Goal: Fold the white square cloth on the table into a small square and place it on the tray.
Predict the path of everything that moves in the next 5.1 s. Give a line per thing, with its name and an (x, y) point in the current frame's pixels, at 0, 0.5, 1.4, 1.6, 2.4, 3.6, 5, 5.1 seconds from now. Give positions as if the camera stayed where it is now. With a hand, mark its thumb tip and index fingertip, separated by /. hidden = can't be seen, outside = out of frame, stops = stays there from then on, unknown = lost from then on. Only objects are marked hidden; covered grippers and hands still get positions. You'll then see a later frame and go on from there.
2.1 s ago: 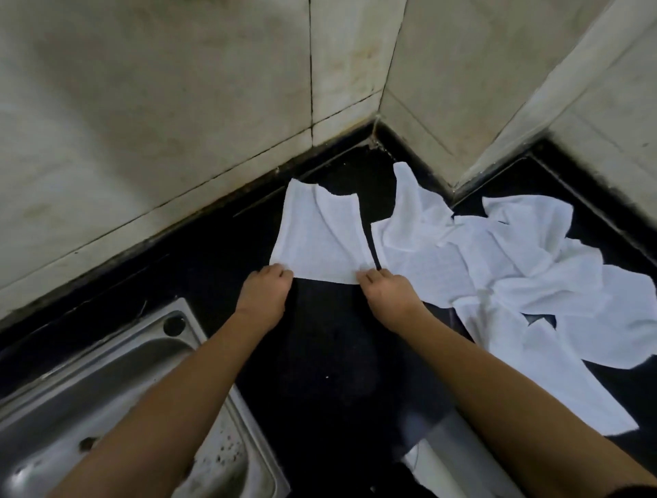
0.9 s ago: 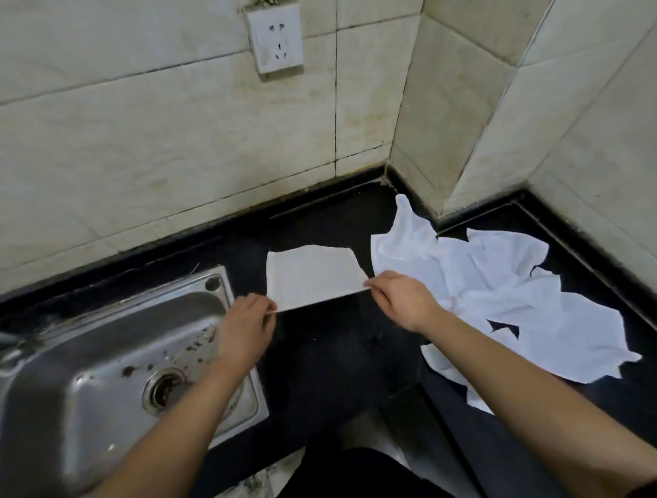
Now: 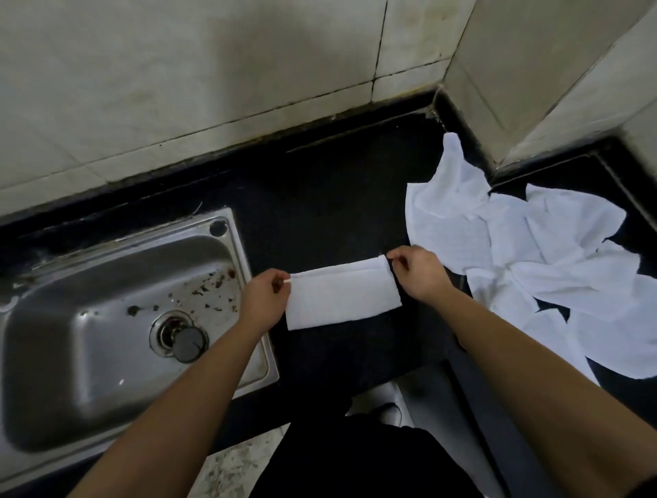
white square cloth: (342, 294) (338, 294) (330, 294) (338, 292) (344, 290) (344, 288) (303, 298) (305, 298)
left hand: (286, 283)/(287, 278) (285, 289)/(284, 284) (310, 306)/(300, 276) (310, 305)/(300, 276) (348, 298)/(335, 264) (348, 297)/(336, 261) (274, 293)/(274, 286) (279, 294)/(280, 284)
right hand: (398, 260)/(389, 257) (379, 273)/(383, 270) (338, 300)/(344, 268) (364, 289)/(372, 259) (381, 281)/(391, 279) (383, 299)/(389, 298) (312, 314)/(305, 289) (319, 314)/(312, 284)

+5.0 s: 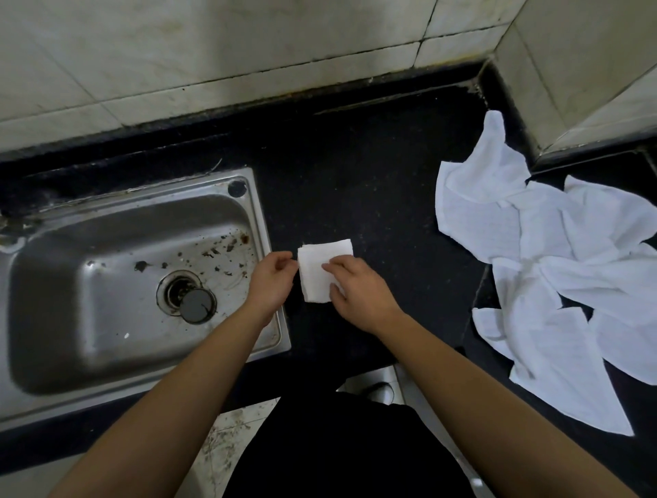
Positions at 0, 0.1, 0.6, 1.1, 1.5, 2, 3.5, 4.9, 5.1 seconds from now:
white square cloth: (322, 269) (325, 270) (326, 271) (329, 269) (329, 272) (402, 275) hidden hidden hidden
left hand: (293, 261)/(293, 254) (298, 262)/(299, 252) (318, 291)/(307, 249) (316, 293)/(302, 251) (314, 295)/(303, 251) (347, 245)/(339, 232) unknown
right hand: (332, 286)/(325, 260) (338, 287)/(333, 256) (338, 291)/(341, 243) (338, 261)/(365, 232) (345, 261)/(353, 265) (410, 272)/(402, 267) unknown

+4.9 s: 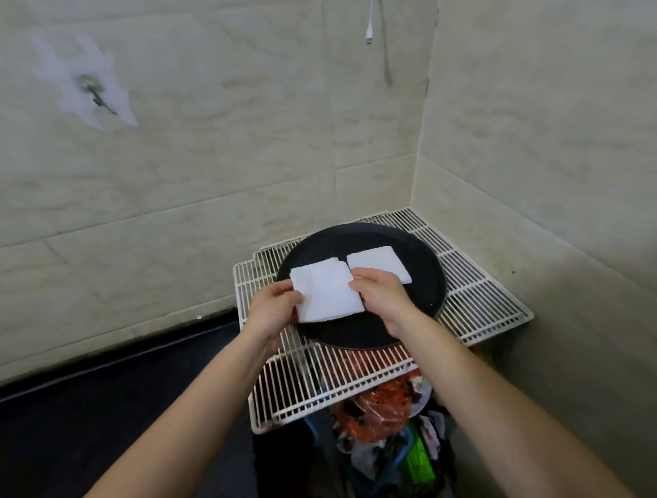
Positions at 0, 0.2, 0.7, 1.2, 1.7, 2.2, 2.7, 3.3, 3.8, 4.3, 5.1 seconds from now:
white square cloth: (325, 291) (318, 275) (319, 278) (320, 280) (320, 280) hidden hidden hidden hidden hidden hidden
left hand: (300, 300)/(302, 287) (296, 282)/(287, 269) (298, 286)/(294, 276) (276, 269)/(258, 248) outside unknown
right hand: (353, 283)/(352, 270) (345, 268)/(341, 253) (346, 270)/(338, 263) (347, 254)/(350, 234) (150, 435)/(149, 358) outside outside outside outside outside unknown

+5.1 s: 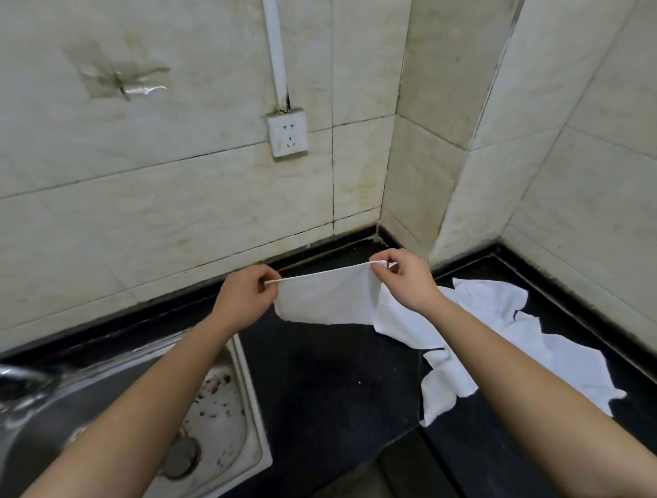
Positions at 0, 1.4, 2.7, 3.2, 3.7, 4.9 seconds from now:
white square cloth: (326, 296) (319, 394) (306, 382) (311, 386) (317, 383) (321, 373)
left hand: (274, 284)/(281, 283) (279, 436)/(282, 430) (274, 383)/(268, 361) (273, 392)/(267, 370) (301, 383)/(290, 359) (277, 380)/(271, 356)
right hand: (377, 263)/(371, 263) (374, 404)/(370, 400) (313, 363)/(316, 344) (337, 365)/(343, 344) (339, 363)/(343, 342) (351, 345)/(350, 341)

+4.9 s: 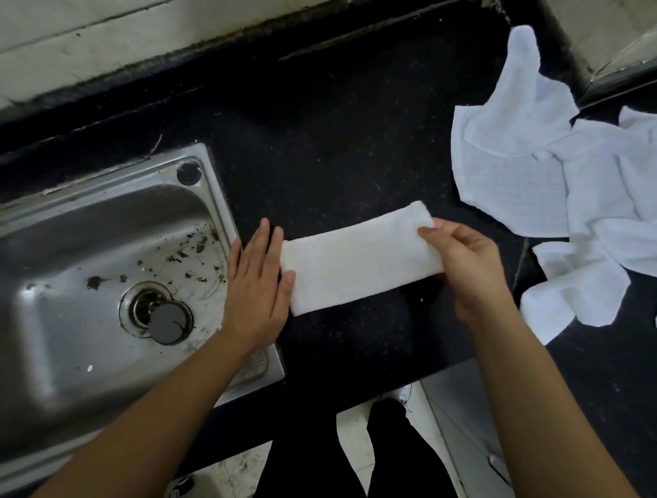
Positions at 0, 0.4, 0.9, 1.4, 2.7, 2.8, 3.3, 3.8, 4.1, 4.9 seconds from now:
white square cloth: (359, 259) (337, 259) (341, 253) (330, 265) (348, 270) (378, 259) (575, 280) outside hidden hidden
left hand: (288, 269)/(278, 228) (275, 272)/(273, 233) (282, 267)/(278, 232) (315, 285)/(293, 235) (318, 295)/(282, 240) (317, 283)/(285, 235) (532, 264)/(542, 255) outside unknown
right hand: (424, 227)/(422, 220) (347, 245)/(348, 224) (305, 275)/(313, 246) (342, 247)/(347, 209) (373, 255)/(382, 253) (394, 248)/(403, 241) (649, 286)/outside outside unknown

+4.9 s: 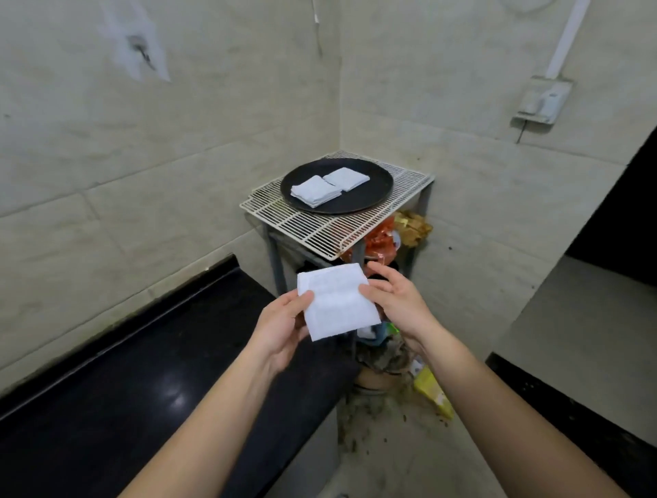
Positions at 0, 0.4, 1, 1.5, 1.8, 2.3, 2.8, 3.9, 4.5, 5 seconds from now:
white square cloth: (337, 301) (362, 221) (362, 173) (348, 168) (349, 172) (352, 169) (352, 169) hidden hidden hidden
left hand: (311, 296)/(316, 293) (340, 217)/(343, 216) (346, 175)/(335, 175) (333, 172)/(325, 169) (331, 176)/(327, 175) (323, 149)/(310, 145) (266, 217)/(225, 206) unknown
right hand: (360, 286)/(367, 264) (381, 210)/(384, 198) (369, 162)/(367, 156) (356, 163)/(351, 157) (359, 166)/(353, 159) (353, 136)/(349, 129) (282, 192)/(263, 171) outside outside outside

